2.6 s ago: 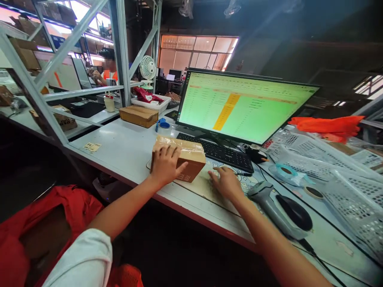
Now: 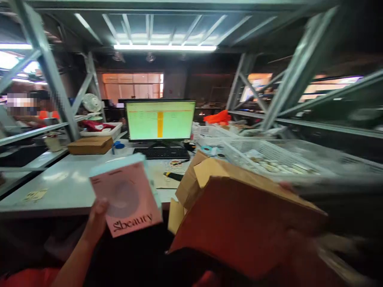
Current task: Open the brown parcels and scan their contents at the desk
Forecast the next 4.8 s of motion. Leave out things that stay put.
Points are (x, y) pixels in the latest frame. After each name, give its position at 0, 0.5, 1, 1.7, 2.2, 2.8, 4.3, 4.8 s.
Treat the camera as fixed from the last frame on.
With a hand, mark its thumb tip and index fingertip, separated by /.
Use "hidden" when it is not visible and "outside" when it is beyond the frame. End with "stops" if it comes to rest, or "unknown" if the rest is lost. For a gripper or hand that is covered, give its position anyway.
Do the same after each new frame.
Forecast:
pink and pale blue beauty box: (126, 195) hidden hidden (154, 176) (153, 185) (142, 169) (158, 163) hidden
grey handheld barcode scanner: (199, 174) (199, 174) (199, 174) (193, 168) (193, 167) (194, 165) hidden (200, 177)

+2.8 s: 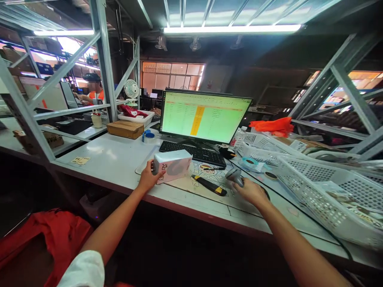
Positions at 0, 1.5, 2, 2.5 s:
pink and pale blue beauty box: (173, 166) (197, 165) hidden hidden
grey handheld barcode scanner: (238, 179) hidden (245, 196) (245, 196)
left hand: (164, 172)/(156, 162) (162, 174)/(155, 164) (166, 182)/(162, 177) (105, 181)/(124, 177)
right hand: (234, 183)/(238, 184) (219, 184)/(220, 161) unknown

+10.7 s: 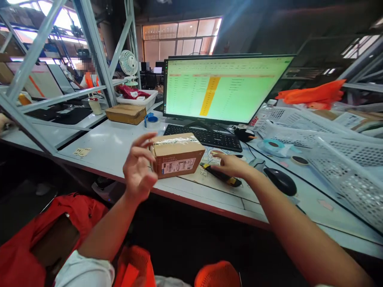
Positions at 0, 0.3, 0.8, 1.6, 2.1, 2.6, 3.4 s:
black and yellow utility knife: (222, 175) (215, 165) (213, 153) (222, 164) (200, 156) (225, 159) hidden
left hand: (162, 169)/(151, 145) (167, 164)/(151, 139) (162, 167)/(161, 151) (172, 167)/(180, 137) (172, 170)/(181, 142) (167, 167)/(158, 131) (156, 165)/(153, 139)
right hand: (213, 164)/(213, 154) (222, 167)/(214, 161) (212, 147)/(207, 151) (221, 177)/(221, 155) (204, 172)/(196, 147) (225, 171)/(214, 147) (251, 174)/(233, 166)

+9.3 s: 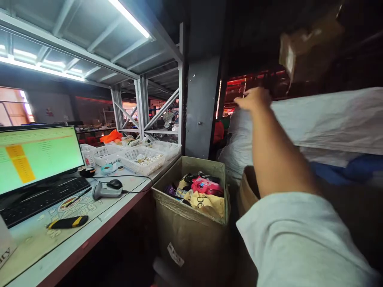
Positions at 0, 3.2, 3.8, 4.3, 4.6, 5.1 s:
grey handheld barcode scanner: (106, 191) (106, 191) (103, 190) (10, 198) outside (95, 188)
right hand: (226, 94)/(238, 99) (84, 197)/(81, 190) (103, 197)/(107, 190) (7, 210)/(40, 194) outside/(15, 217) (94, 194)/(100, 190)

